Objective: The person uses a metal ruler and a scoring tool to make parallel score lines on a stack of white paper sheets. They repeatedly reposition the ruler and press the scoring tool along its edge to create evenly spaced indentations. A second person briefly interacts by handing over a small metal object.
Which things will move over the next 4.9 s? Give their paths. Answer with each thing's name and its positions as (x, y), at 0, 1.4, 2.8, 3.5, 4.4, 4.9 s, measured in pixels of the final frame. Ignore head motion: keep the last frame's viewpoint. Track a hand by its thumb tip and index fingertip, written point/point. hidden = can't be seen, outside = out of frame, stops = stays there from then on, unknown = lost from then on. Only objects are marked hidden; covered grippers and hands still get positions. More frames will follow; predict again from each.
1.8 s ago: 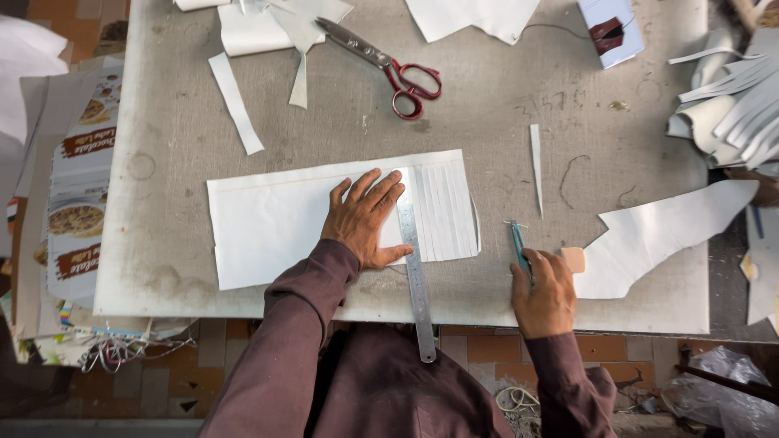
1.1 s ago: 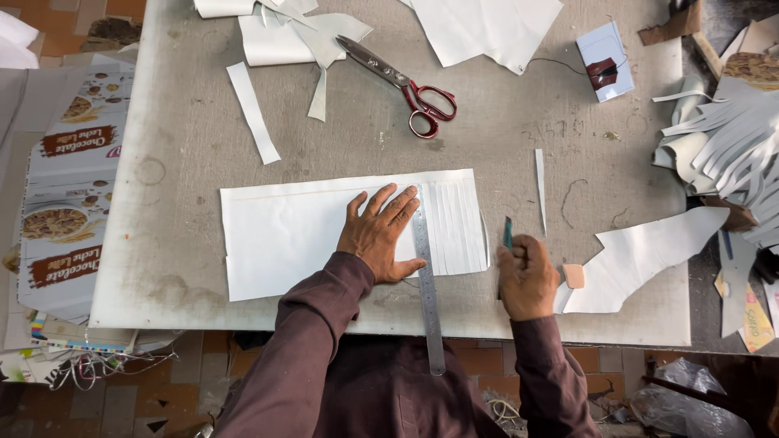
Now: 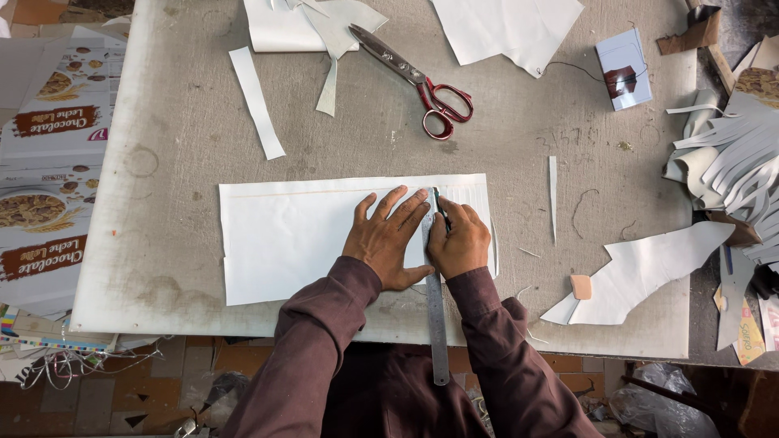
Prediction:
teal utility knife: (447, 224) (456, 355) (463, 352) (453, 246) (443, 225) (439, 223)
right hand: (440, 217)/(442, 199) (449, 352)/(455, 332) (456, 340)/(463, 323) (448, 241)/(451, 223) (434, 217)/(436, 198) (434, 219)/(435, 199)

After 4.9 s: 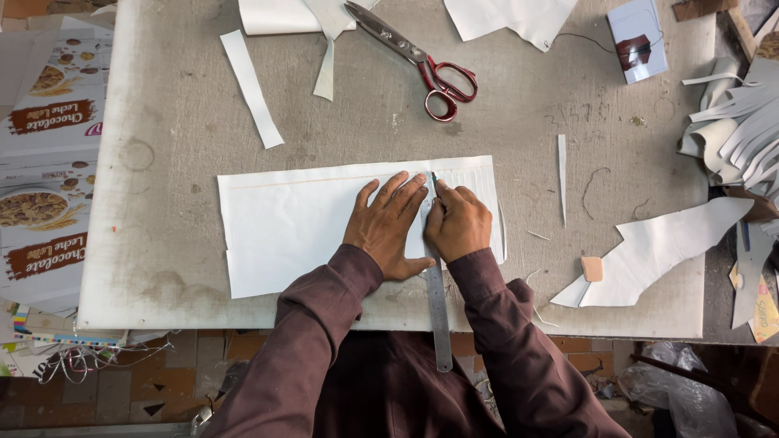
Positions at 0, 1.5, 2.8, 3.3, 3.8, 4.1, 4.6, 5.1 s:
teal utility knife: (444, 208) (446, 352) (463, 348) (470, 312) (443, 210) (441, 210) (442, 274) (454, 356)
right hand: (439, 203)/(439, 183) (438, 343)/(442, 323) (456, 339)/(461, 318) (464, 302)/(471, 283) (433, 204)/(436, 183) (433, 202)/(434, 183) (437, 270)/(438, 251) (447, 349)/(453, 328)

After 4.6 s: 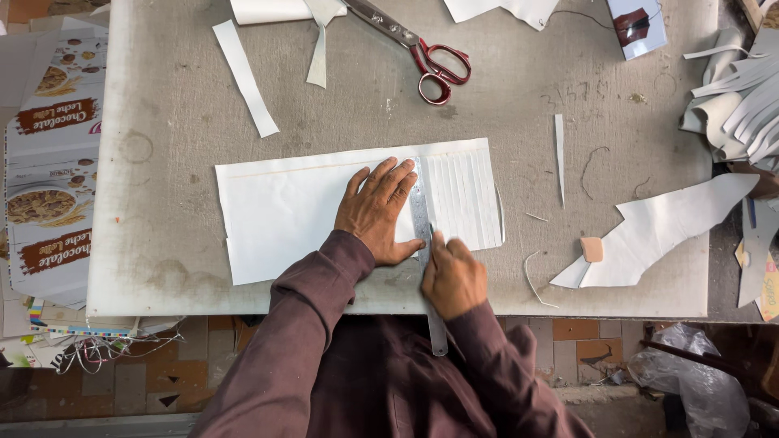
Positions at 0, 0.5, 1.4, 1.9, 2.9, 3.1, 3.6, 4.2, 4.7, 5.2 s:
teal utility knife: (439, 257) (453, 337) (444, 338) (443, 339) (439, 197) (435, 194) (432, 193) (430, 193) (427, 193) (440, 288)
right hand: (435, 253)/(435, 234) (447, 330)/(452, 309) (435, 332)/(436, 313) (434, 334)/(435, 313) (428, 192)/(431, 171) (425, 187)/(426, 166) (423, 186)/(426, 167) (423, 187)/(425, 169) (424, 188)/(424, 171) (436, 279)/(434, 263)

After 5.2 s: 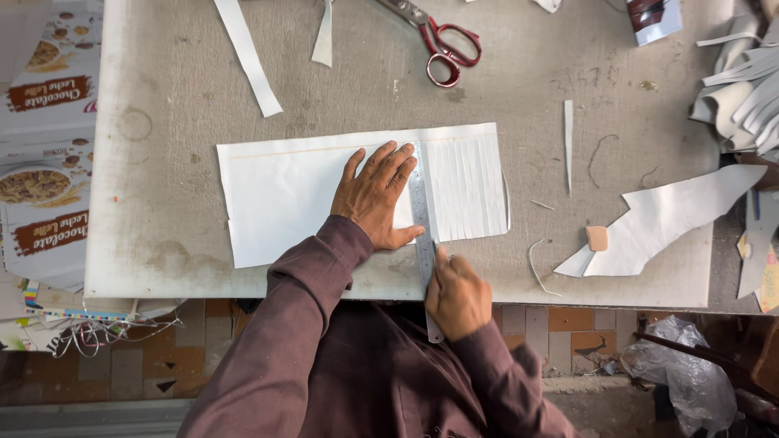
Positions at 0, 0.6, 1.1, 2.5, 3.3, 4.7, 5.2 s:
teal utility knife: (442, 273) (438, 324) (434, 321) (433, 177) (435, 261) (432, 327) (434, 329)
right hand: (438, 264)/(436, 248) (429, 319)/(430, 299) (426, 318)/(426, 297) (423, 171)/(425, 151) (431, 258)/(431, 239) (427, 322)/(426, 310) (429, 325)/(428, 313)

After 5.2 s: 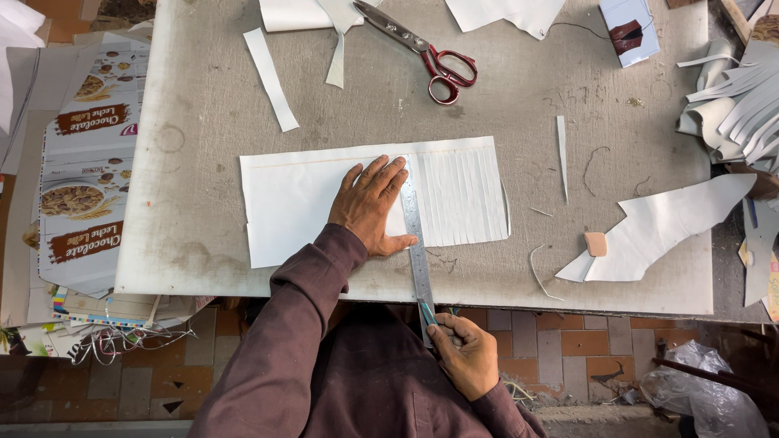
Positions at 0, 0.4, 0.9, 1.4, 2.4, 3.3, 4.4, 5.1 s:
teal utility knife: (438, 333) (448, 228) (428, 188) (425, 199) (438, 335) (430, 334) (421, 191) (418, 195)
right hand: (433, 329)/(432, 318) (441, 225)/(447, 206) (420, 182)/(422, 164) (419, 195)/(420, 185) (428, 334)/(426, 325) (421, 330)/(418, 325) (414, 184)/(418, 166) (414, 193)/(413, 177)

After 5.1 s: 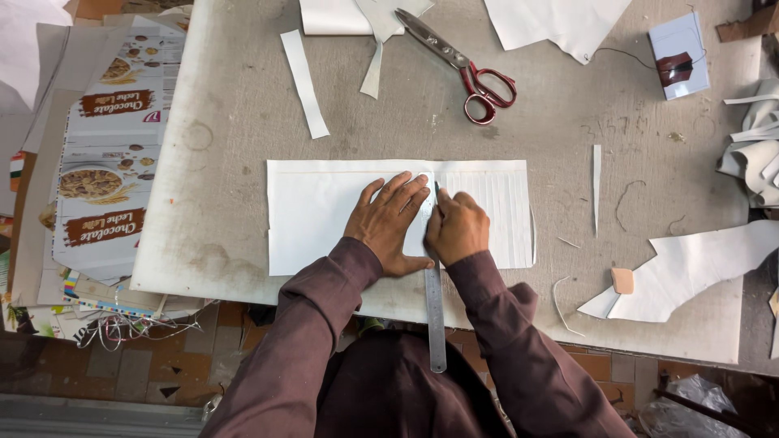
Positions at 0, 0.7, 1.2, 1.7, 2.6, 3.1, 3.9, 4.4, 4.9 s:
steel ruler: (432, 273) (427, 256) (428, 263) (421, 268) (424, 267) stops
teal utility knife: (442, 212) (451, 296) (455, 332) (449, 345) (453, 348) (469, 349) (466, 259) (445, 209) (464, 227)
left hand: (427, 268)/(422, 189) (431, 261)/(423, 175) (432, 255)/(425, 172) (425, 255)/(415, 181) stops
right hand: (438, 209)/(439, 193) (435, 279)/(440, 260) (431, 314)/(439, 302) (426, 338)/(422, 335) (431, 336)/(427, 332) (459, 343)/(455, 333) (462, 243)/(471, 226) (436, 198)/(441, 179) (461, 207)/(466, 194)

